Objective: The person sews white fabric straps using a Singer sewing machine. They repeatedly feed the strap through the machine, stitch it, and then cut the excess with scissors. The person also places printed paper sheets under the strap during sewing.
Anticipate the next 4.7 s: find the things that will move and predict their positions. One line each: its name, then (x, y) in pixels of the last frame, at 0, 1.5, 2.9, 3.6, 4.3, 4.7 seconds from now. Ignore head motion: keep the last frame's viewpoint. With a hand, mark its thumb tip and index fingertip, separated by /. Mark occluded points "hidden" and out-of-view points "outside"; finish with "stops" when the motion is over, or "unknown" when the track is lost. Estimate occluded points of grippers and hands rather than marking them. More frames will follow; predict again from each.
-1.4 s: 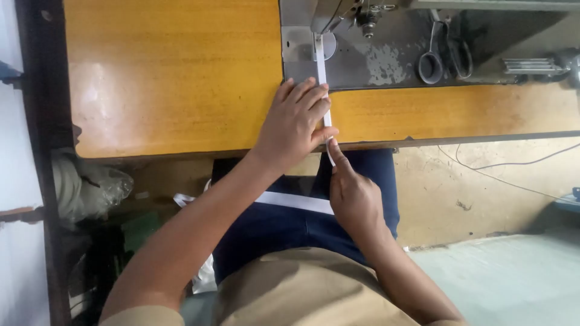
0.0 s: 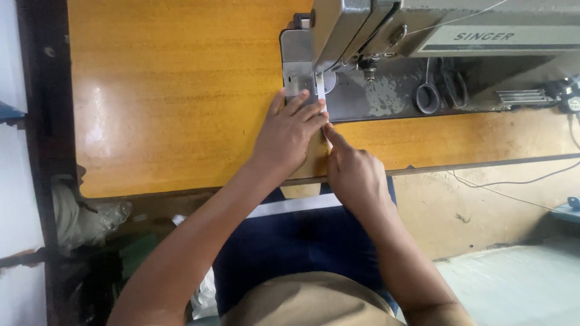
long white fabric strap: (325, 125) (312, 99) (327, 111) (324, 102) (320, 119) (315, 129)
large metal scissors: (440, 81) hidden (356, 41) (391, 42) (357, 27) (324, 13)
left hand: (313, 124)/(327, 120) (316, 2)/(307, 13) (328, 31)/(323, 30) (330, 25)/(325, 17) (325, 17)/(315, 19) outside
right hand: (336, 150)/(325, 127) (434, 103)/(445, 91) (415, 31)/(387, 44) (385, 127)/(367, 137) (422, 74)/(402, 68) (399, 106)/(416, 90)

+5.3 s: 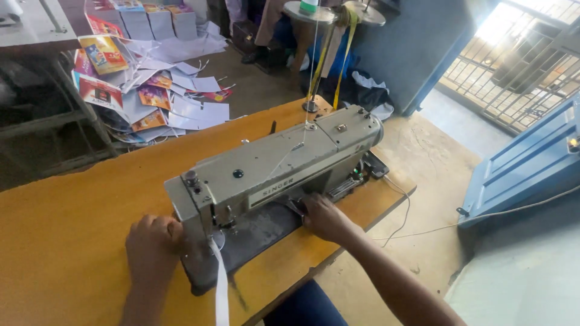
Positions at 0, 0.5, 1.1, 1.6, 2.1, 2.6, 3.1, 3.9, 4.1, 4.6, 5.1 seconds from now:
long white fabric strap: (221, 285) (239, 293) (248, 293) (246, 296) (235, 295) (238, 293) (243, 297) (246, 300) (243, 298) (239, 293) (238, 289)
left hand: (172, 228)/(172, 235) (255, 305)/(241, 306) unknown
right hand: (306, 216)/(300, 205) (282, 297)/(274, 278) (258, 308)/(241, 288) (258, 325)/(246, 296) outside/(240, 303) outside/(244, 304) outside/(247, 307) outside/(259, 319) outside/(258, 318) outside/(249, 308) (255, 315)/(238, 291)

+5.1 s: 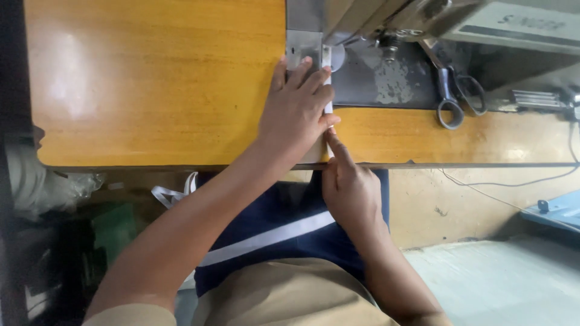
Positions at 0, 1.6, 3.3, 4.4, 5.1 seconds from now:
long white fabric strap: (329, 129) (328, 137) (332, 131) (338, 171) (335, 169)
red Kenylon tomato sachet sheet: hidden hidden hidden (266, 148) (268, 124)
right hand: (334, 164)/(330, 131) (327, 181)/(331, 149) (333, 185)/(335, 159) (331, 193)/(335, 162) (334, 192)/(338, 162)

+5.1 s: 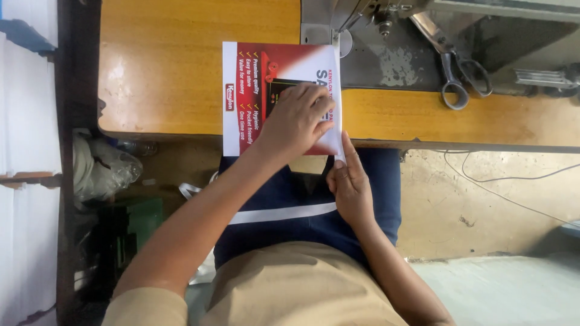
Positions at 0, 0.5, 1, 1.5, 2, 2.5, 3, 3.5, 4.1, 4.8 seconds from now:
long white fabric strap: (340, 140) (339, 128) (338, 130) (336, 112) (338, 124) (336, 128) (332, 127) (337, 124) (336, 127) (335, 122)
red Kenylon tomato sachet sheet: (281, 100) (280, 97) (282, 91) (281, 60) (280, 55) (278, 58) (282, 53) (285, 51) (281, 52) (281, 40)
left hand: (333, 126)/(330, 108) (331, 109)/(340, 90) (342, 121)/(338, 89) (339, 93)/(335, 69) (340, 99)/(337, 81) (341, 103)/(336, 84) (337, 111)/(336, 90) (327, 105)/(339, 92) (323, 107)/(339, 103) (322, 109)/(339, 106)
right hand: (339, 162)/(342, 134) (339, 170)/(340, 140) (340, 169)/(341, 139) (337, 148)/(339, 118) (338, 149)/(342, 121) (333, 163)/(339, 135) (335, 162)/(334, 134) (336, 169)/(338, 141) (335, 170)/(339, 143) (338, 171)/(336, 134)

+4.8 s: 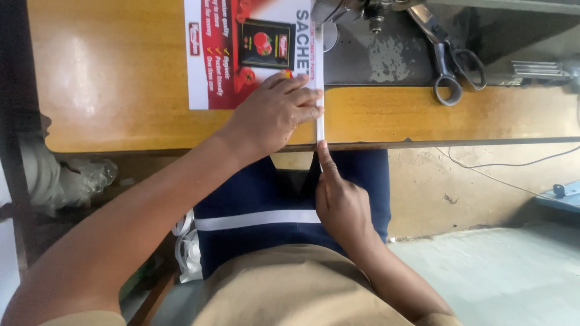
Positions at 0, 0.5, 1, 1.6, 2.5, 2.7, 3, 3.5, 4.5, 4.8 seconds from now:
long white fabric strap: (320, 129) (321, 109) (321, 88) (320, 72) (324, 131) (324, 129) (324, 117) stops
red Kenylon tomato sachet sheet: (252, 47) (251, 28) outside outside (249, 32) (246, 5) stops
left hand: (306, 114)/(323, 109) (303, 97)/(320, 94) (298, 75)/(317, 71) (301, 55)/(316, 48) (330, 113)/(323, 93) (332, 140)/(327, 120) (216, 115)/(212, 95) outside outside outside
right hand: (325, 181)/(322, 142) (327, 161)/(324, 121) (329, 131)/(324, 99) (328, 116)/(323, 84) (329, 178)/(328, 146) stops

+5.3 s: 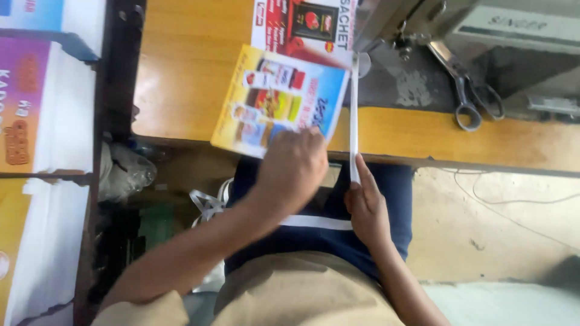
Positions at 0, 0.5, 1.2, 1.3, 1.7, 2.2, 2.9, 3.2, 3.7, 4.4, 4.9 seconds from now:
long white fabric strap: (353, 140) (358, 149) (356, 153) (355, 154) (356, 154) (354, 152) (356, 140) (356, 133) (356, 141) (355, 139) (353, 127)
yellow and blue Zesta jam sheet: (279, 104) (303, 133) (301, 130) (301, 130) (301, 131) (299, 130) (301, 119) (300, 107) (302, 100) (301, 96) (300, 72)
left hand: (314, 146)/(313, 135) (368, 181)/(343, 161) (353, 135)/(346, 129) (353, 135)/(346, 129) (352, 136)/(347, 129) (363, 134)/(359, 110) (368, 129)/(357, 103) (363, 119)/(356, 92) (364, 111)/(355, 92) (364, 142)/(356, 117) (357, 125)/(353, 113)
right hand: (357, 187)/(356, 157) (367, 182)/(364, 159) (357, 185)/(359, 159) (357, 186)/(359, 159) (357, 186)/(358, 159) (354, 188)/(355, 159) (356, 176)/(357, 146) (354, 172)/(358, 145) (354, 174)/(362, 148) (356, 187)/(356, 153) (355, 164)/(353, 132)

